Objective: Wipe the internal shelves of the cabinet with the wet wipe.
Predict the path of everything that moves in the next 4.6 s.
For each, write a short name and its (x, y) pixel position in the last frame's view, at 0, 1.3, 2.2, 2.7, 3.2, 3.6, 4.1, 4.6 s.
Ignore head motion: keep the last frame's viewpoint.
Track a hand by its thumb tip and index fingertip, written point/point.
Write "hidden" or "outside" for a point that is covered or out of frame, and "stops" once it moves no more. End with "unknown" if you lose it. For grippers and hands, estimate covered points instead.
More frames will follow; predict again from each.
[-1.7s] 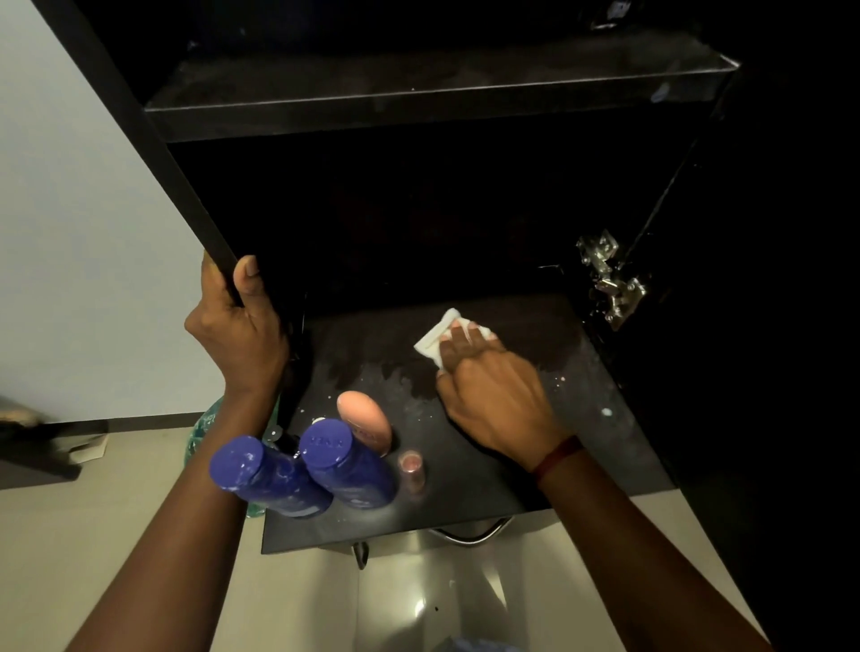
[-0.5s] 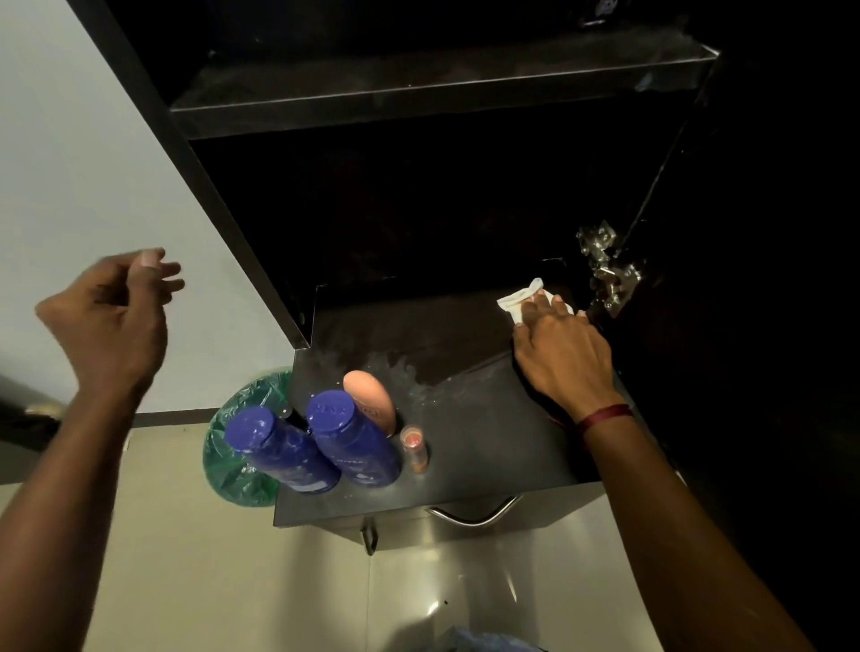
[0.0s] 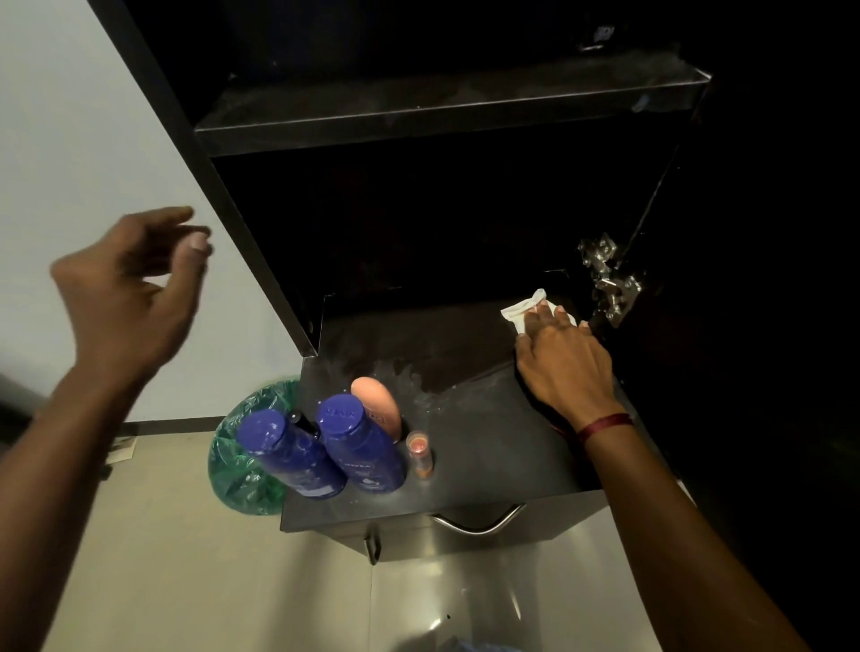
white wet wipe: (535, 315) (524, 337) (559, 388) (385, 361) (349, 316) (540, 279) (546, 280) (566, 341)
left hand: (198, 234)/(198, 209) (260, 233)/(235, 211) (258, 236)/(240, 217) (259, 235)/(238, 222) (261, 236)/(237, 224) (261, 236)/(240, 220) (256, 236)/(241, 227) (258, 239)/(245, 229)
right hand: (528, 335)/(537, 317) (491, 358)/(534, 330) (507, 414)/(550, 409) (393, 383)/(369, 364) (351, 340)/(349, 310) (505, 295)/(530, 283) (501, 299)/(530, 309) (534, 360)/(578, 344)

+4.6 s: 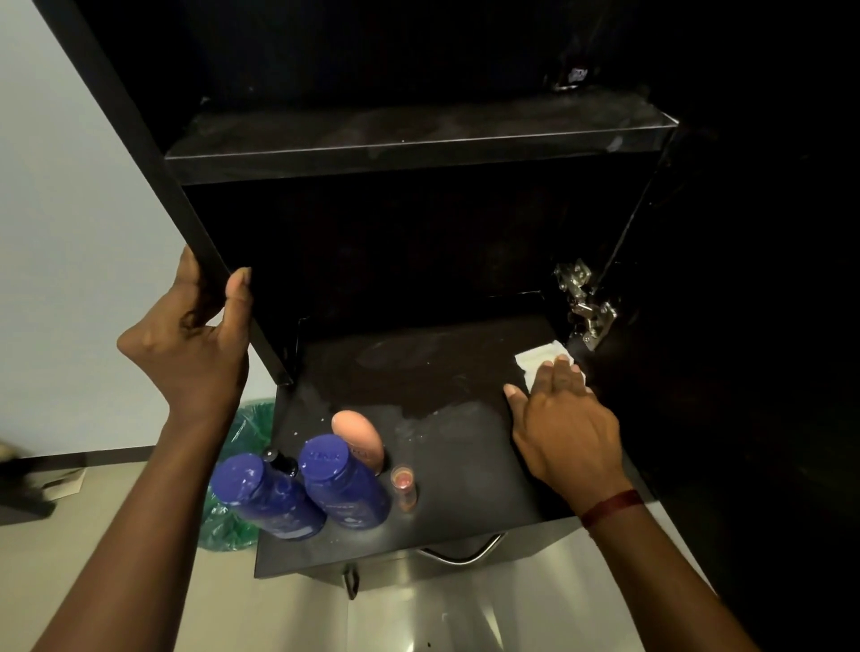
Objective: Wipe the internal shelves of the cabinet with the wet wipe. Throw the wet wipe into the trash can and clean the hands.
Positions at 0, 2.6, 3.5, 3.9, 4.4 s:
white wet wipe: (546, 364) (200, 482) (258, 475) (266, 480) (266, 480)
left hand: (232, 267)/(216, 256) (127, 476)/(124, 453) (203, 504)/(204, 474) (211, 500)/(212, 471) (214, 510)/(212, 481)
right hand: (515, 385)/(556, 366) (152, 539)/(157, 517) (252, 480)/(248, 473) (254, 482)/(255, 466) (230, 497)/(244, 470)

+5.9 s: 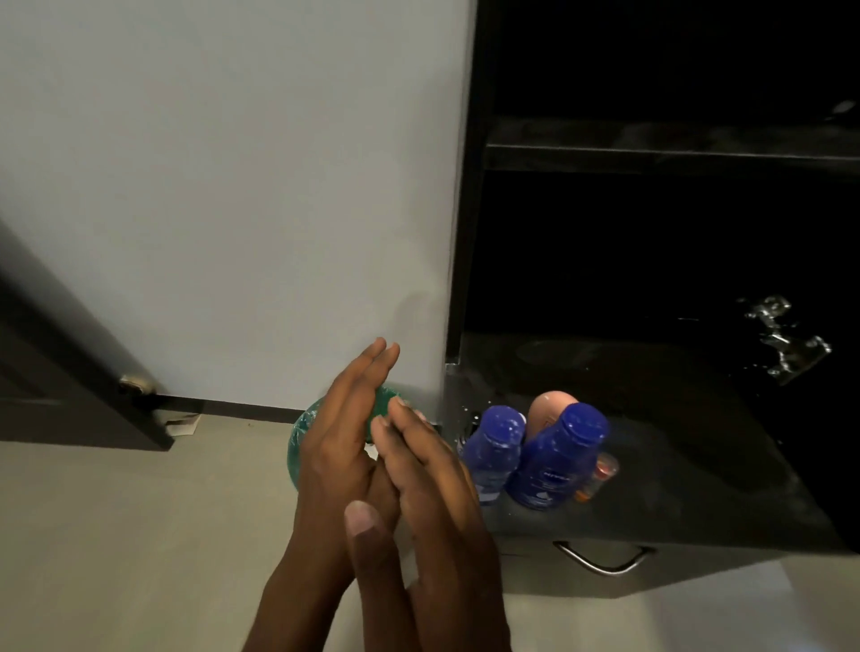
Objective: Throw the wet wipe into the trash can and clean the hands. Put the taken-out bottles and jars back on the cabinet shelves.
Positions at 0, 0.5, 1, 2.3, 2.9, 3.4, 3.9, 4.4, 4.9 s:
slimmer blue lotion bottle: (492, 454) (492, 454) (492, 454) (483, 461) (479, 458) (284, 360) outside hidden hidden
wider blue lotion bottle: (558, 458) (558, 458) (558, 458) (572, 466) (661, 415) (454, 345) hidden hidden hidden

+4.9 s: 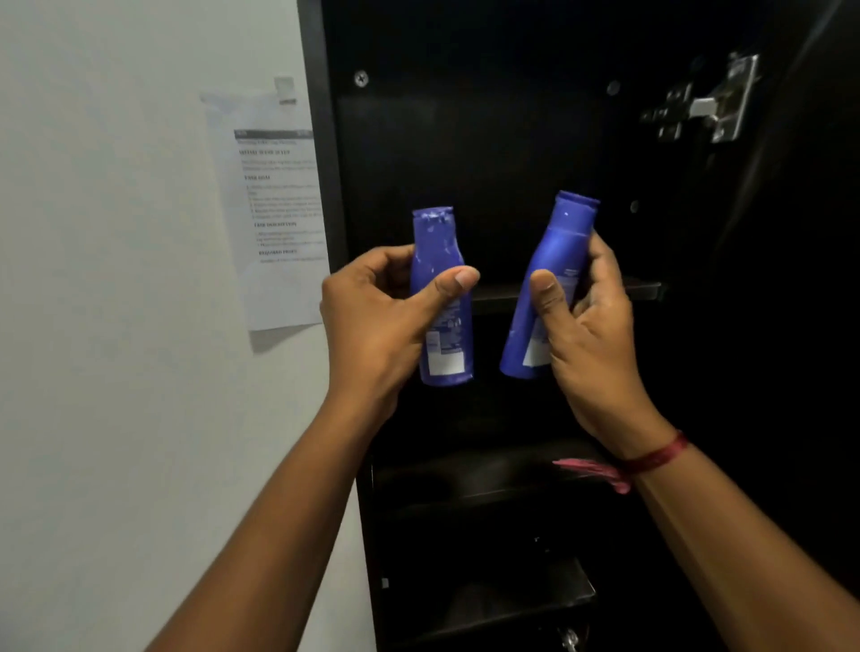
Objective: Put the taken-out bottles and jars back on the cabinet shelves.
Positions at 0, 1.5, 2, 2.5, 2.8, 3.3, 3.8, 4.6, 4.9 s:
slimmer blue lotion bottle: (442, 298) (435, 225) stops
wider blue lotion bottle: (548, 288) (486, 221) stops
left hand: (471, 271)/(437, 245) (466, 197)/(435, 181) (464, 207)/(429, 180) (469, 213)/(408, 179) (487, 244)/(407, 177) (519, 397)/(467, 343) (500, 591)/(468, 540) outside outside
right hand: (534, 267)/(562, 228) (475, 213)/(489, 163) (478, 219)/(488, 169) (489, 218)/(524, 158) (522, 227)/(579, 158) (557, 371)/(598, 313) (544, 561)/(560, 509) outside outside

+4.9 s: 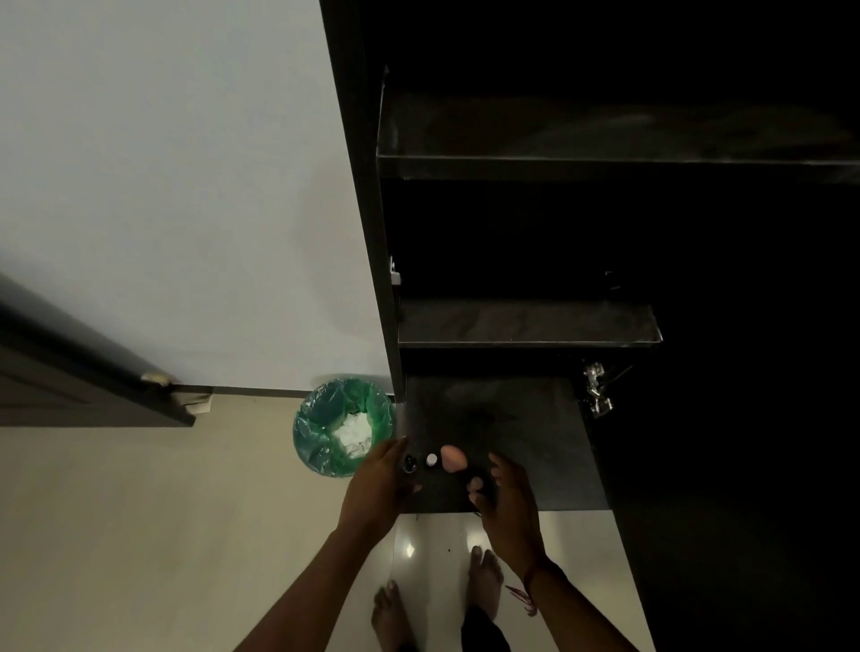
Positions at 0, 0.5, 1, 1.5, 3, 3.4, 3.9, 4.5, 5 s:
black-capped nail polish bottle: (408, 464) (408, 464) (408, 463) (367, 468) (572, 16) (534, 53) (529, 66) (528, 74) (528, 74)
orange lip balm tube: (476, 485) (476, 485) (485, 485) (518, 455) outside (656, 25) (647, 39) (642, 48) (642, 48)
left hand: (419, 485)/(407, 432) (417, 484)/(408, 444) (413, 473)/(414, 454) (380, 476)/(376, 467) (597, 39)/outside (545, 71)/(507, 8) (537, 88)/(505, 29) (488, 248)/(475, 226) (426, 427)/(426, 406)
right hand: (472, 496)/(489, 458) (469, 484)/(473, 470) (476, 484)/(476, 486) (500, 460)/(503, 448) (636, 47)/outside (622, 68)/(640, 6) (618, 88)/(645, 9) (642, 287)/(688, 231) (474, 448)/(479, 409)

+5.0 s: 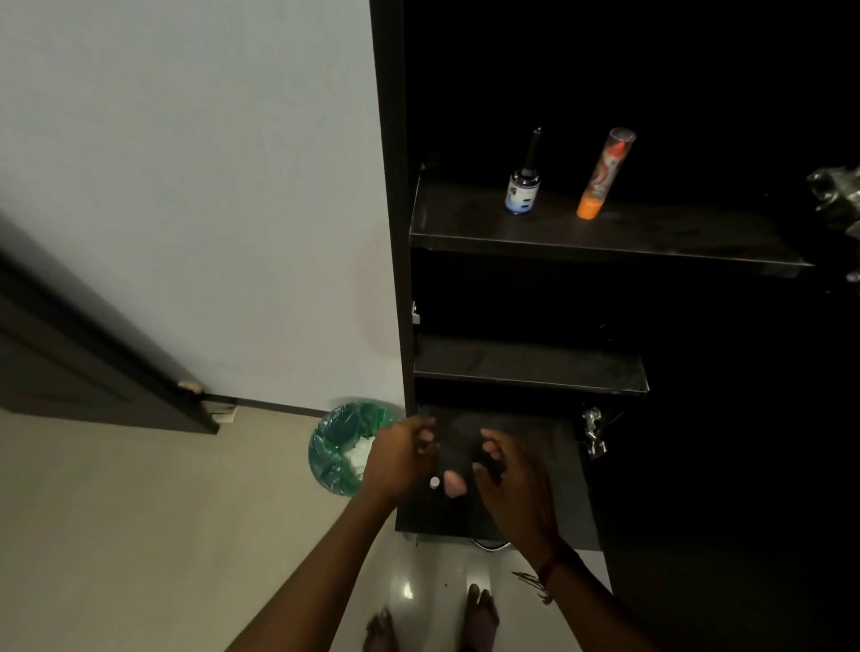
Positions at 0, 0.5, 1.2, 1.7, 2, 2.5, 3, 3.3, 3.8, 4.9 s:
small white-capped dark bottle: (434, 484) (434, 484) (432, 484) (452, 455) (479, 390) (489, 338) (482, 331) (484, 333) stops
peach-pink rounded bottle: (454, 484) (454, 484) (467, 484) (529, 450) (552, 399) (542, 338) (527, 334) stops
left hand: (432, 448)/(433, 429) (435, 490)/(436, 481) (434, 489)/(432, 484) (454, 463)/(455, 457) (484, 393)/(485, 380) (492, 342)/(495, 327) (483, 334)/(479, 318) (484, 340)/(480, 321) (498, 346)/(482, 311) (494, 363)/(470, 315)
right hand: (471, 471)/(478, 436) (446, 494)/(457, 459) (471, 485)/(469, 469) (534, 459)/(541, 439) (563, 404)/(573, 380) (548, 339)/(551, 318) (533, 333)/(537, 312) (534, 335)/(539, 313) (544, 344)/(549, 315) (595, 348)/(599, 342)

